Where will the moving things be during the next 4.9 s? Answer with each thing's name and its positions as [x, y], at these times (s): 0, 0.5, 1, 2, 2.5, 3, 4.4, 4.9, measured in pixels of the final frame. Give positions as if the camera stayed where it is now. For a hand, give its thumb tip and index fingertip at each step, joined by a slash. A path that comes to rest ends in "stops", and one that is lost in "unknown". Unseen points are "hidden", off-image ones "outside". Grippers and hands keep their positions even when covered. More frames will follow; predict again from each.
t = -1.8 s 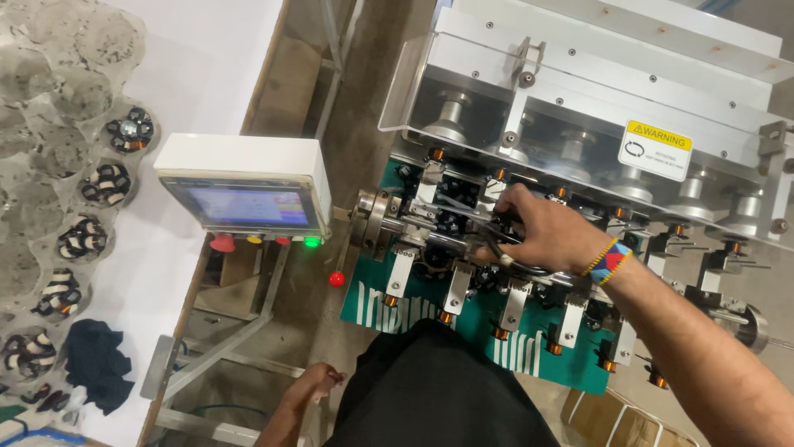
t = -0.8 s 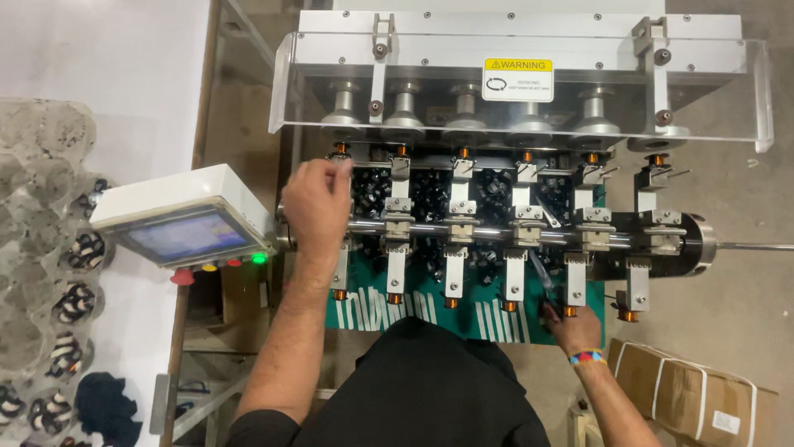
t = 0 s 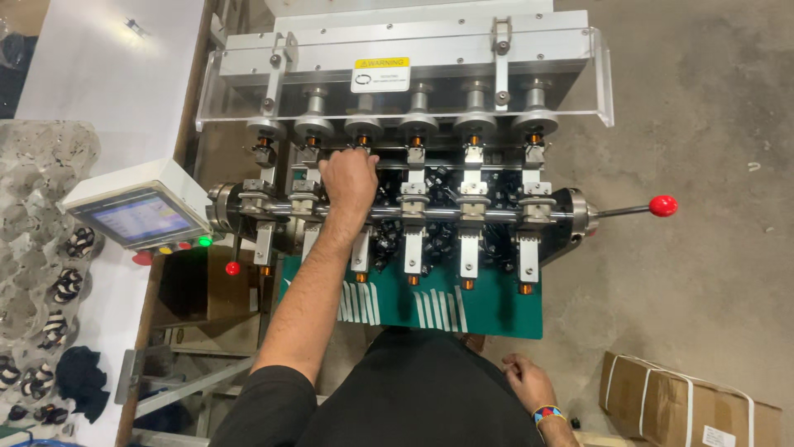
copper coil on black bobbin: [526, 288] [526, 288] [526, 288] [526, 288] [526, 288] hidden [396, 327] [420, 332]
left hand: [379, 152]/[367, 163] [433, 150]/[420, 163] [471, 147]/[461, 154] [537, 150]/[516, 159] [467, 139]/[466, 141] [528, 274]/[526, 257] [394, 337]/[409, 321] [421, 343]/[427, 322]
right hand: [502, 361]/[503, 353] [533, 374]/[537, 368] [538, 385]/[541, 380] [537, 378]/[539, 374] [534, 375]/[536, 371] [540, 353]/[541, 345] [416, 374]/[407, 379] [418, 364]/[420, 368]

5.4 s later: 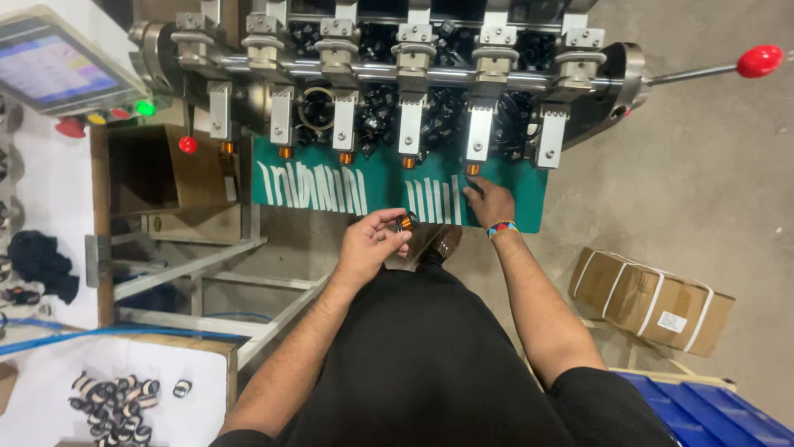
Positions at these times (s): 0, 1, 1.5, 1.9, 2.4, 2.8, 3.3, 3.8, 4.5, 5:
copper coil on black bobbin: [404, 223] [420, 222] [391, 238] [382, 229] [414, 223] [505, 213] [502, 207] [498, 200] stops
copper coil on black bobbin: [473, 169] [473, 169] [473, 169] [473, 169] [473, 169] [473, 169] [473, 169] [410, 230] [380, 217] [396, 205]
white tape strip: [457, 200] [406, 252] [372, 238] [383, 227] hidden hidden hidden hidden hidden hidden
left hand: [403, 233]/[402, 211] [398, 238]/[409, 214] [373, 233]/[391, 232] [371, 246]/[388, 214] [420, 235]/[415, 193] [487, 154]/[473, 133] [440, 176]/[439, 178] [415, 237]/[431, 212] [389, 232]/[399, 210] [399, 213]/[398, 192]
right hand: [463, 184]/[466, 174] [419, 242]/[429, 223] [397, 243]/[402, 241] [398, 240]/[407, 221] [418, 243]/[418, 221] [502, 211]/[505, 203] [488, 194]/[478, 180] [447, 212]/[438, 244] [403, 237]/[404, 241] [455, 206]/[464, 190]

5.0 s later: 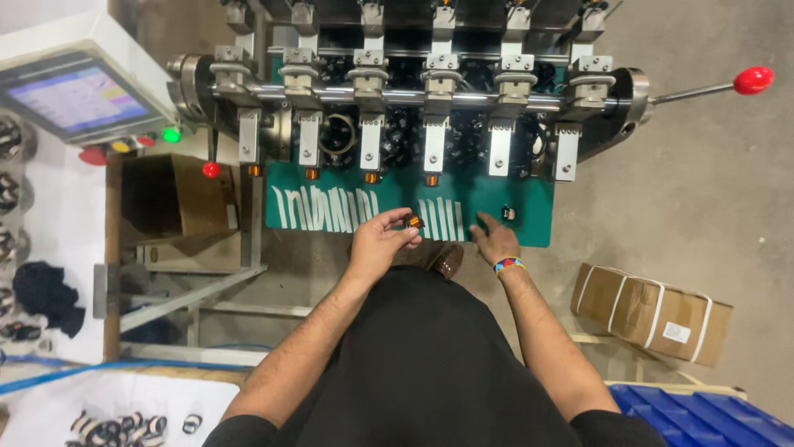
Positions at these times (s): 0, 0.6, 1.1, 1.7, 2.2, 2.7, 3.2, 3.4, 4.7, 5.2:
copper coil on black bobbin: [413, 222] [421, 233] [403, 227] [388, 248] [400, 243] [471, 246] [485, 246] [521, 237] [505, 213] [505, 213]
copper coil on black bobbin: [432, 180] [432, 180] [432, 180] [432, 180] [432, 180] [432, 180] [432, 180] [432, 180] [392, 230] [418, 213]
white tape strip: [459, 221] [428, 259] [420, 240] [399, 249] hidden hidden hidden hidden hidden hidden
left hand: [412, 231]/[409, 212] [421, 250]/[415, 209] [407, 236]/[414, 218] [381, 261]/[398, 218] [411, 257]/[416, 211] [468, 259]/[470, 215] [447, 226]/[430, 210] [412, 191]/[396, 162] [393, 243]/[404, 220] [420, 228]/[422, 200]
right hand: [462, 225]/[469, 209] [434, 246]/[433, 232] [431, 259]/[427, 258] [414, 250]/[415, 239] [421, 244]/[422, 238] [476, 240]/[477, 234] [485, 249]/[489, 241] [512, 234]/[521, 229] [422, 243]/[404, 262] [441, 263]/[430, 262]

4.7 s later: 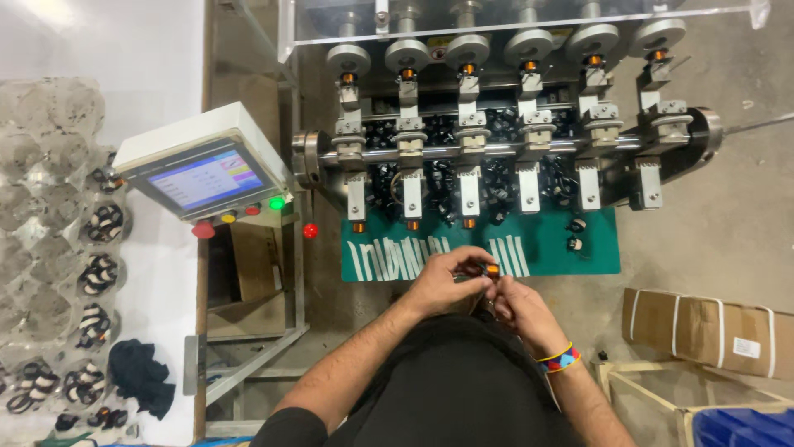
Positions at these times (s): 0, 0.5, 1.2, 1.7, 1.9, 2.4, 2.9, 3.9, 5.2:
copper coil on black bobbin: [490, 269] [518, 250] [558, 268] [478, 272] [463, 273] [488, 272] [484, 275] [531, 279] [562, 247]
copper coil on black bobbin: [470, 222] [470, 222] [470, 222] [470, 222] [470, 222] [470, 222] [470, 222] [470, 222] [476, 276]
white tape strip: [521, 256] [521, 256] [521, 256] [521, 256] [521, 256] [489, 301] [493, 285] hidden hidden
left hand: [484, 282]/[490, 259] [511, 265]/[509, 239] [546, 276]/[538, 255] [473, 280]/[463, 261] [461, 285]/[452, 263] [480, 290]/[489, 259] [482, 282]/[488, 268] [531, 286]/[509, 260] [467, 283]/[473, 259]
right hand: [507, 280]/[490, 300] [536, 296]/[521, 297] [549, 297]/[541, 301] [513, 249]/[514, 230] [505, 238]/[506, 233] [491, 280]/[490, 264] [505, 302]/[504, 302] [543, 293]/[534, 275] [487, 264]/[486, 292]

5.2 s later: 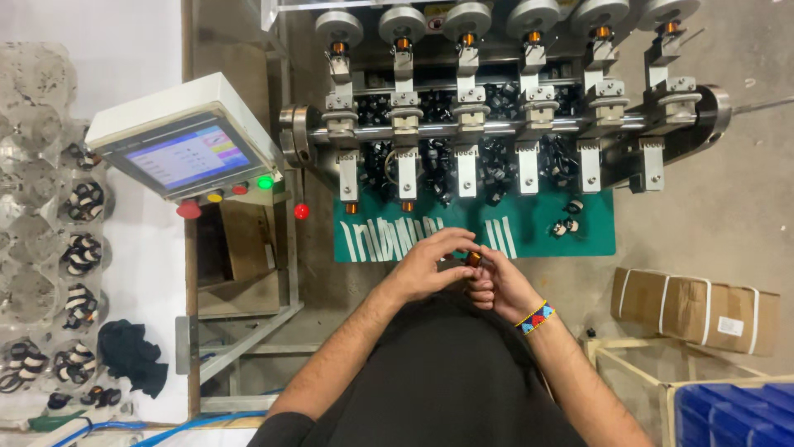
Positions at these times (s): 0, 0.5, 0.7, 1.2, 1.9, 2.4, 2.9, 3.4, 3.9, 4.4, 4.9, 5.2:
copper coil on black bobbin: [473, 258] [495, 254] [513, 241] [482, 246] [510, 239] [481, 256] [462, 259] [510, 253] [550, 227] [555, 203] stops
copper coil on black bobbin: [407, 206] [407, 206] [407, 206] [407, 206] [407, 206] [407, 206] [407, 206] [407, 206] [407, 206] [407, 206] [423, 263] [444, 252]
white tape strip: [509, 237] [509, 237] [509, 237] [509, 237] [506, 271] [471, 260] [465, 260] hidden hidden hidden hidden hidden
left hand: [462, 265]/[469, 240] [483, 259]/[490, 240] [498, 257]/[496, 233] [470, 257]/[459, 238] [495, 260]/[500, 230] [463, 255]/[472, 248] [453, 274]/[462, 230] [495, 259]/[490, 242] [406, 186]/[391, 181] [391, 217]/[394, 219] [414, 268]/[424, 245] [436, 265]/[445, 238]
right hand: [483, 245]/[481, 273] [501, 264]/[494, 269] [517, 252]/[517, 253] [500, 236]/[501, 218] [501, 248]/[500, 233] [495, 270]/[493, 267] [477, 257]/[474, 246] [509, 266]/[505, 246] [536, 234]/[547, 225] [442, 237]/[433, 221] [440, 246]/[439, 280] [464, 235]/[457, 274]

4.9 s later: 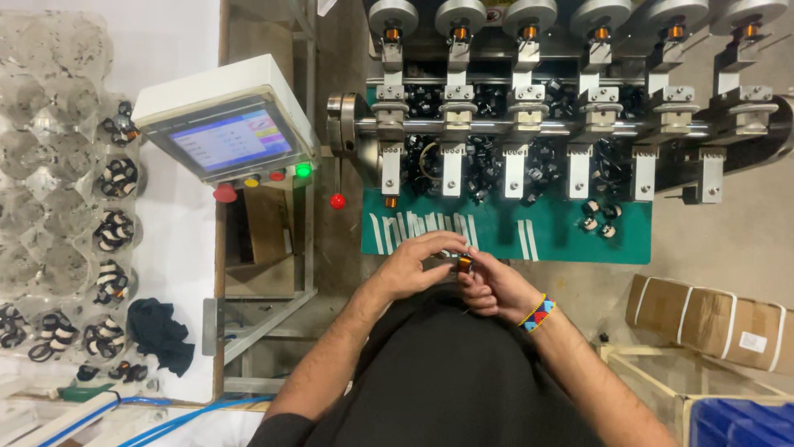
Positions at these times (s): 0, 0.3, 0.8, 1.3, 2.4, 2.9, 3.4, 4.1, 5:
copper coil on black bobbin: [463, 263] [488, 253] [513, 270] [516, 237] [504, 246] [511, 272] [531, 257] [573, 268] [568, 225]
white tape strip: [531, 240] [531, 240] [531, 240] [531, 240] [508, 263] [496, 274] [523, 249] hidden hidden
left hand: [449, 266]/[462, 244] [473, 265]/[485, 238] [495, 268]/[500, 251] [503, 249]/[494, 230] [498, 257]/[500, 236] [486, 265]/[499, 264] [517, 272]/[527, 222] [549, 275]/[544, 253] [401, 170]/[381, 160]
right hand: [474, 245]/[470, 279] [501, 236]/[492, 274] [521, 254]/[517, 257] [518, 262]/[514, 259] [516, 290]/[507, 290] [517, 268]/[516, 260] [526, 254]/[522, 242] [566, 265]/[563, 255] [543, 223]/[557, 215]

